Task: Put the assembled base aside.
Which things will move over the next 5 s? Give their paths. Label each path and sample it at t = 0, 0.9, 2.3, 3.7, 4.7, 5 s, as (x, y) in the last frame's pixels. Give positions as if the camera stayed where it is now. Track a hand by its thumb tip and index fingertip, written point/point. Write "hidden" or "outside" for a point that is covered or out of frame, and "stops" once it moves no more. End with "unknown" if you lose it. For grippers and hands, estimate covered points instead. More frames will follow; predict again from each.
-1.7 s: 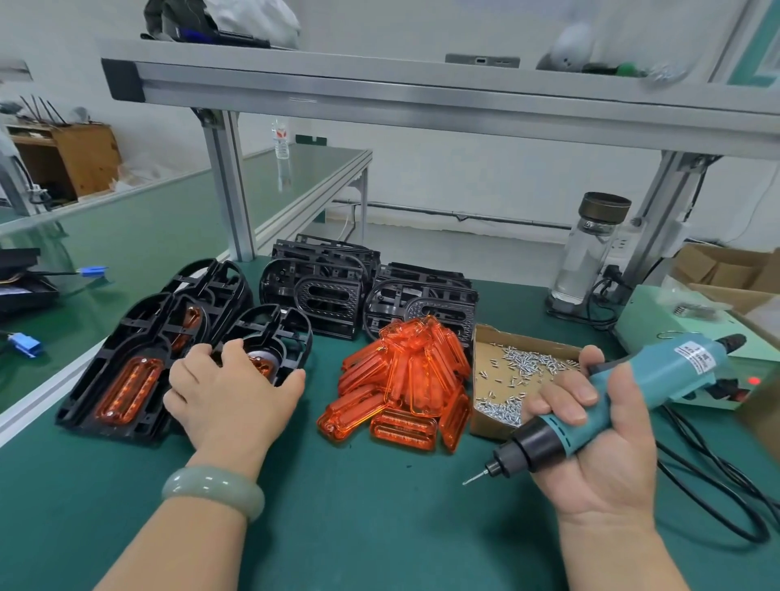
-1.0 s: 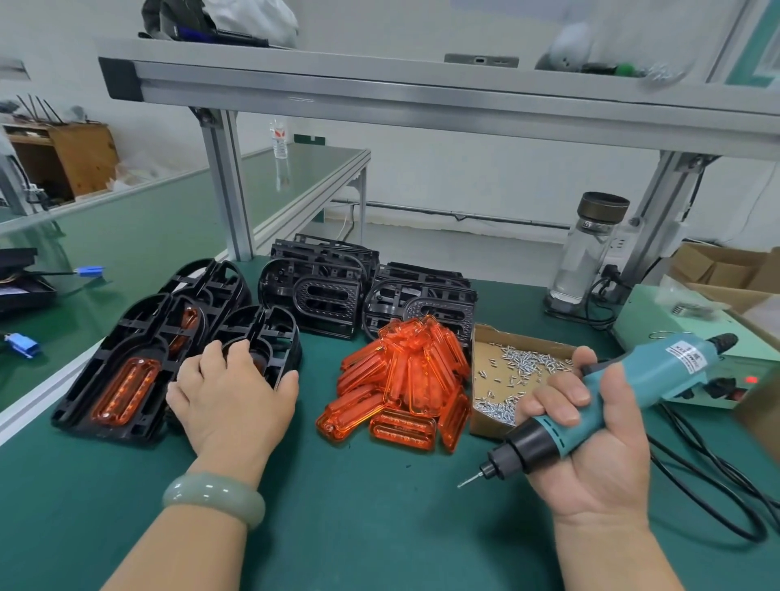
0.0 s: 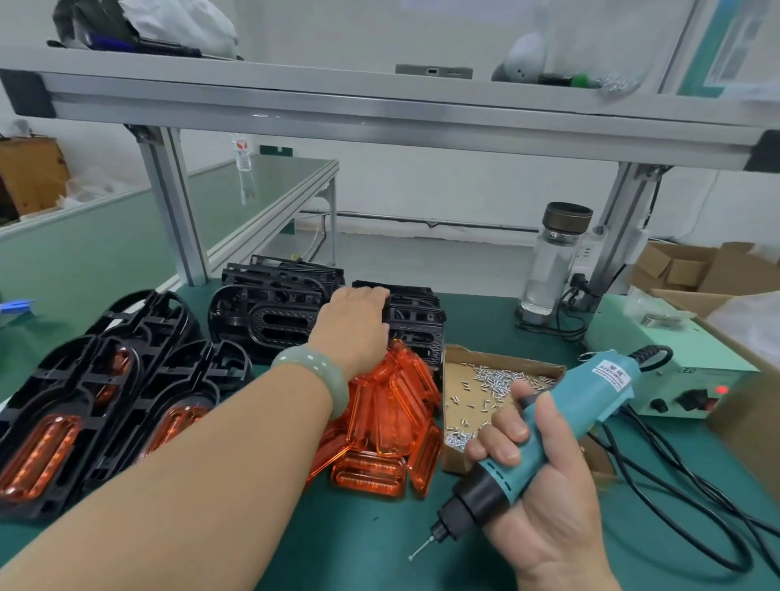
teal electric screwdriver: (545, 441) (533, 433) (564, 443) (562, 447) (566, 446) (569, 445)
black plastic base: (400, 331) (402, 334) (361, 380) outside outside outside
orange reflector: hidden hidden hidden hidden (403, 441) (413, 468)
left hand: (383, 319)/(382, 286) (396, 321)/(401, 298) (338, 354)/(322, 319) (423, 516)/(437, 464) (393, 422)/(383, 443) (384, 451)/(392, 453)
right hand: (538, 394)/(517, 382) (525, 393)/(508, 380) (562, 390)/(544, 386) stops

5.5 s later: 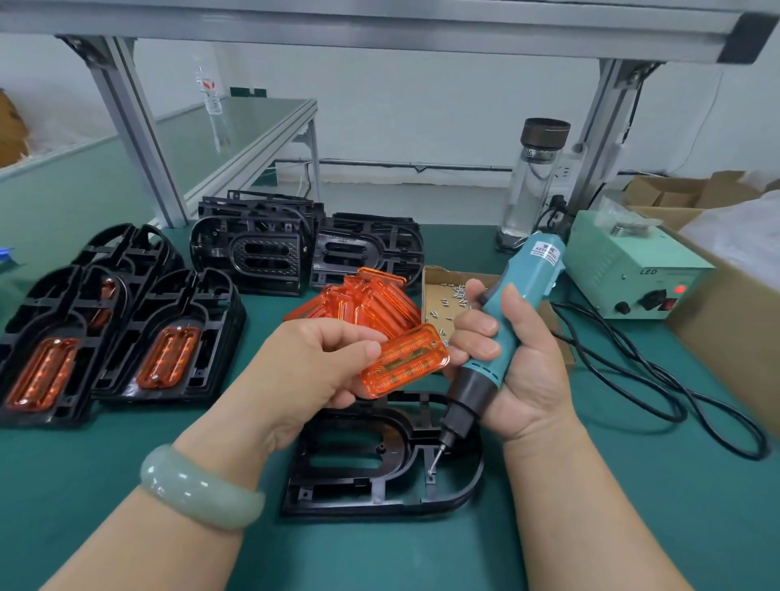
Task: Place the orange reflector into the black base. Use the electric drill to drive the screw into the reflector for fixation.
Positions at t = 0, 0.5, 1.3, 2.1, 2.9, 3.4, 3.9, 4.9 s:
teal electric screwdriver: (503, 336) (500, 337) (509, 334) (505, 336) (507, 335) (523, 332) stops
orange reflector: (403, 361) (404, 335) (344, 398) (351, 452) (360, 450) stops
left hand: (379, 347)/(390, 344) (383, 345)/(378, 310) (359, 377)/(375, 365) (373, 426)/(370, 414) (358, 444)/(371, 439) (429, 316)/(443, 300) (453, 340)/(446, 334) (387, 312)/(397, 298)
right hand: (511, 292)/(469, 284) (498, 282)/(466, 288) (514, 289)/(478, 284) (500, 286)/(476, 288) (502, 287)/(476, 287) (516, 282)/(490, 286) stops

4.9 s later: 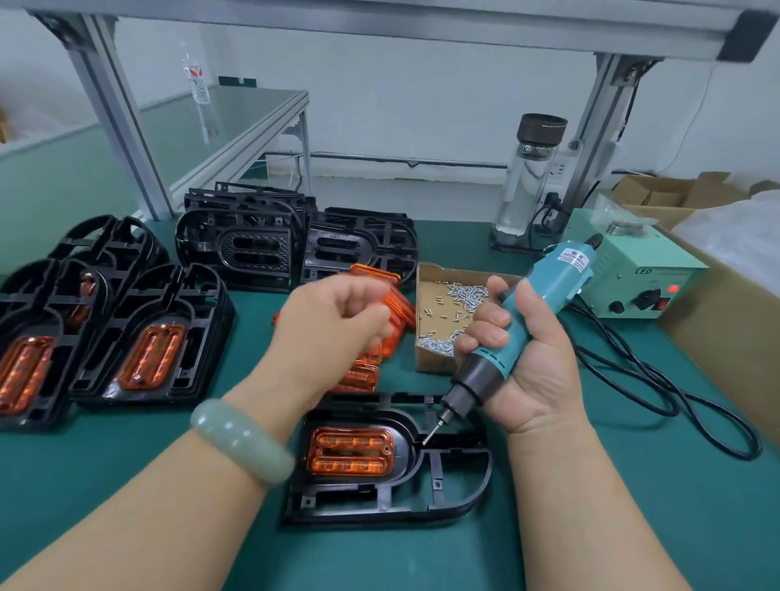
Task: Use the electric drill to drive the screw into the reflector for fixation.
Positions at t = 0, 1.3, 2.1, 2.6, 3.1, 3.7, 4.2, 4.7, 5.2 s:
teal electric screwdriver: (520, 327) (530, 336) (532, 333) (558, 328) (547, 304) (526, 282) (478, 270) (474, 268) (478, 274)
small silver screw: hidden (386, 378) (391, 379) (403, 383) (416, 421) (403, 435) (397, 439) stops
left hand: (382, 310)/(393, 296) (376, 378)/(385, 380) (377, 376)/(380, 405) (363, 434)/(376, 423) (385, 434)/(393, 427) stops
right hand: (516, 279)/(494, 282) (531, 286)/(519, 298) (526, 283)/(514, 305) (542, 277)/(537, 297) (507, 271)/(507, 276) (464, 276)/(464, 268) (410, 292)/(409, 268) (402, 295)/(404, 272) (402, 307)/(412, 283)

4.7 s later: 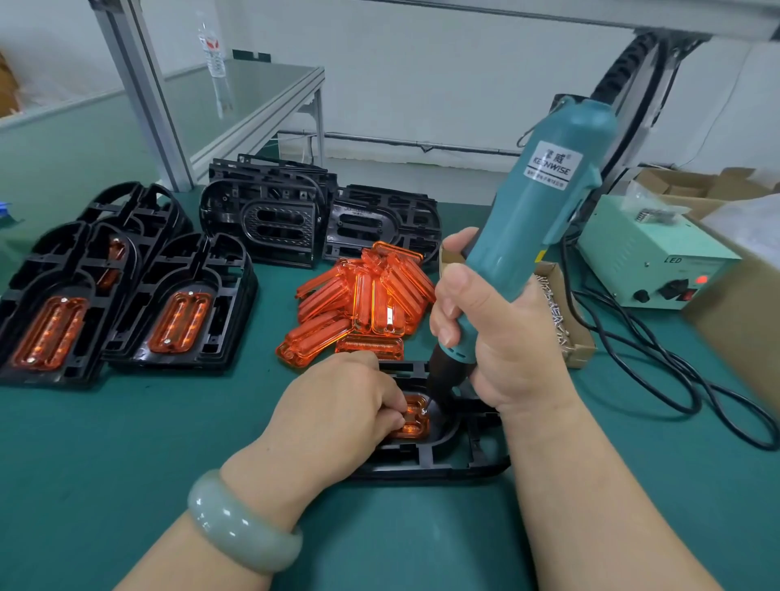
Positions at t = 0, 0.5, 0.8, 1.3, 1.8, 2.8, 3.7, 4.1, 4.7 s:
teal electric screwdriver: (518, 241) (522, 247) (531, 250) (551, 257) (580, 253) (592, 294) (586, 296) (574, 298) (565, 300)
left hand: (411, 403)/(418, 390) (409, 405)/(417, 395) (409, 405)/(415, 396) (408, 404)/(415, 394) (410, 402)/(417, 387) (478, 303)/(489, 295) (475, 319)/(486, 317) (479, 309)/(476, 314) (489, 293)/(489, 303)
right hand: (443, 266)/(443, 244) (441, 278)/(452, 255) (444, 279)/(452, 247) (475, 275)/(474, 247) (521, 257)/(489, 230) (572, 249)/(567, 264) (570, 249)/(563, 260) (561, 248)/(556, 262) (553, 252)/(543, 260)

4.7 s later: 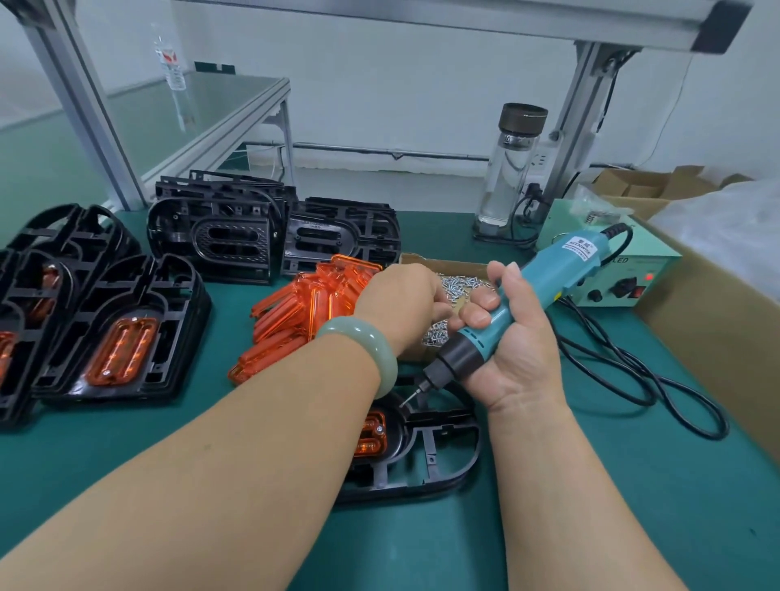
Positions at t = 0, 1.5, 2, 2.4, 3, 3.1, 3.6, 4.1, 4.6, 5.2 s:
teal electric screwdriver: (514, 307) (502, 316) (503, 319) (508, 316) (512, 316) (507, 316) (487, 308) (466, 291) (451, 273) (422, 264)
small silver screw: hidden (354, 366) (352, 368) (358, 368) (354, 384) (352, 388) (345, 416) (335, 432) (329, 436) (317, 442)
left hand: (446, 301)/(447, 312) (341, 363)/(358, 367) (350, 365)/(361, 376) (350, 361)/(355, 391) (313, 424)/(315, 421) (323, 439)/(321, 424) (353, 455)/(348, 419) (352, 458)/(347, 417) (352, 456)/(345, 419) (355, 451)/(353, 403)
right hand: (500, 260)/(492, 268) (511, 269)/(492, 277) (508, 268)/(491, 281) (502, 268)/(490, 283) (501, 268)/(493, 287) (494, 266)/(487, 287) (457, 266)/(460, 285) (417, 271)/(419, 273) (390, 273)/(393, 265) (350, 279)/(355, 260)

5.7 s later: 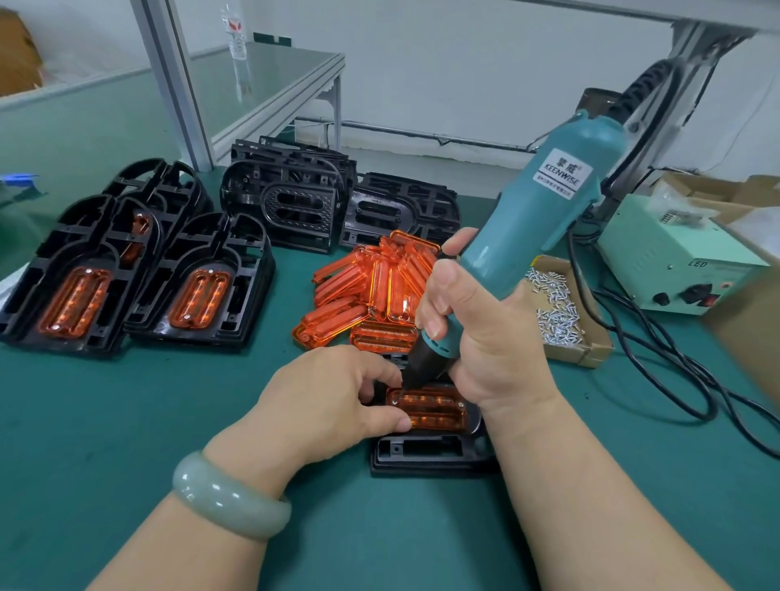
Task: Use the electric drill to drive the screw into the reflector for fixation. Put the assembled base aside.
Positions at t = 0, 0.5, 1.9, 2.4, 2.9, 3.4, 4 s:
teal electric screwdriver: (512, 241) (517, 242) (600, 281) (619, 291) (599, 297) (590, 295) (578, 299)
black plastic base: (453, 418) (453, 418) (453, 418) (456, 424) (242, 266) (203, 260) (209, 266)
orange reflector: (428, 408) (428, 408) (428, 408) (432, 411) (240, 275) (208, 268) hidden
left hand: (412, 419)/(408, 376) (410, 419)/(404, 376) (422, 386)/(420, 351) (464, 465)/(483, 341) (295, 288)/(236, 222) (264, 257)/(179, 222) (275, 269)/(182, 217)
right hand: (431, 267)/(445, 244) (437, 265)/(442, 234) (573, 250)/(563, 241) (616, 250)/(604, 240) (603, 252)/(592, 245) (587, 254)/(576, 247) (579, 255)/(567, 248)

